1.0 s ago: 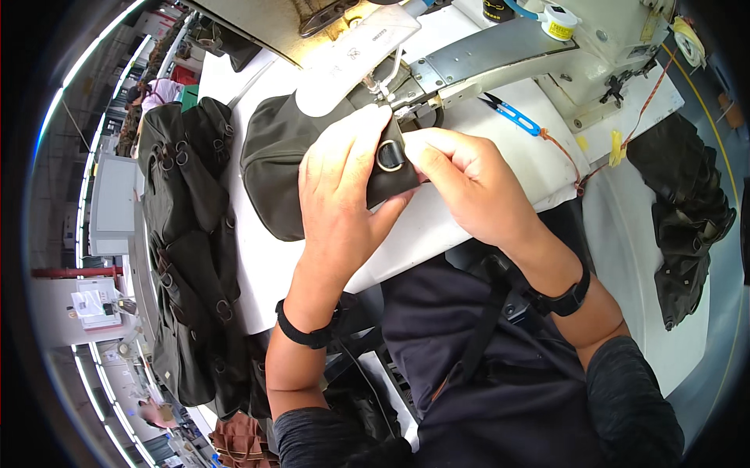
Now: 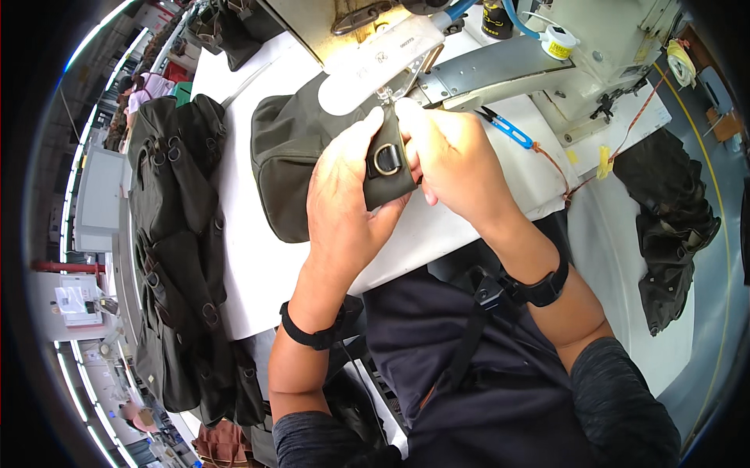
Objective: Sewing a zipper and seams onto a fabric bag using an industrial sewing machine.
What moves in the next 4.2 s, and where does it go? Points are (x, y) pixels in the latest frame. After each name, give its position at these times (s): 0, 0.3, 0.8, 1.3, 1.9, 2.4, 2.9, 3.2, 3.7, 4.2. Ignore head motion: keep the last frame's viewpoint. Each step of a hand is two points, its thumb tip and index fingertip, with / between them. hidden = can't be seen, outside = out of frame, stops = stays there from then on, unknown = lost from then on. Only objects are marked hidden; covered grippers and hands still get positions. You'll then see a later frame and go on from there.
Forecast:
dark olive fabric bag with D-ring and zipper: (322, 161) (322, 165) (322, 161) (324, 159) (338, 152) (335, 146) (332, 136) (324, 134) (336, 141) (337, 137)
left hand: (398, 184)/(382, 120) (394, 192)/(386, 127) (405, 187)/(391, 132) (391, 154)/(383, 135) (393, 146)/(380, 141) (387, 136)/(379, 131) (371, 116)/(364, 113) (369, 124)/(361, 117) (376, 184)/(385, 141) (397, 178)/(390, 134)
right hand: (407, 108)/(410, 158) (405, 129)/(383, 141) (422, 138)/(405, 148) (420, 159)/(408, 149) (413, 160)/(404, 163) (412, 148)/(404, 152) (414, 122)/(407, 126) (429, 133)/(423, 127) (411, 151)/(395, 142) (422, 132)/(414, 143)

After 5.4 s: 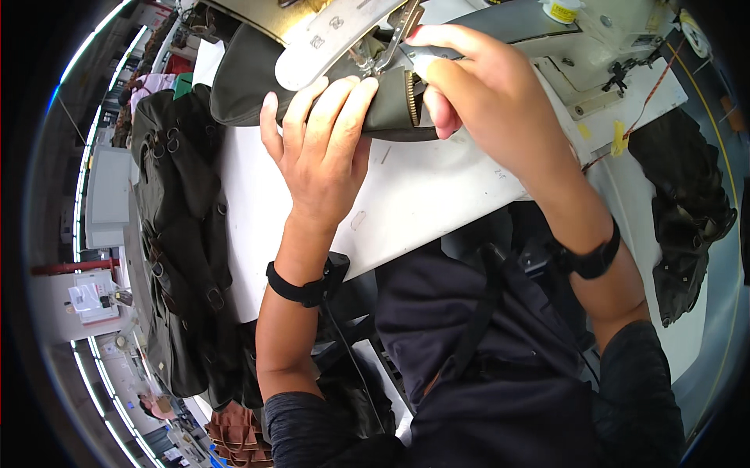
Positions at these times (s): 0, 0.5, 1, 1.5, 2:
dark olive fabric bag with D-ring and zipper: (316, 91) (311, 96) (307, 97) (320, 103) (384, 51)
left hand: (359, 124)/(367, 89) (358, 129)/(379, 81) (360, 133)/(378, 93) (402, 182)/(364, 116) (397, 119)/(350, 67)
right hand: (430, 65)/(415, 56) (423, 78)/(409, 63) (426, 94)/(406, 75) (443, 99)/(435, 89) (398, 114)/(386, 119)

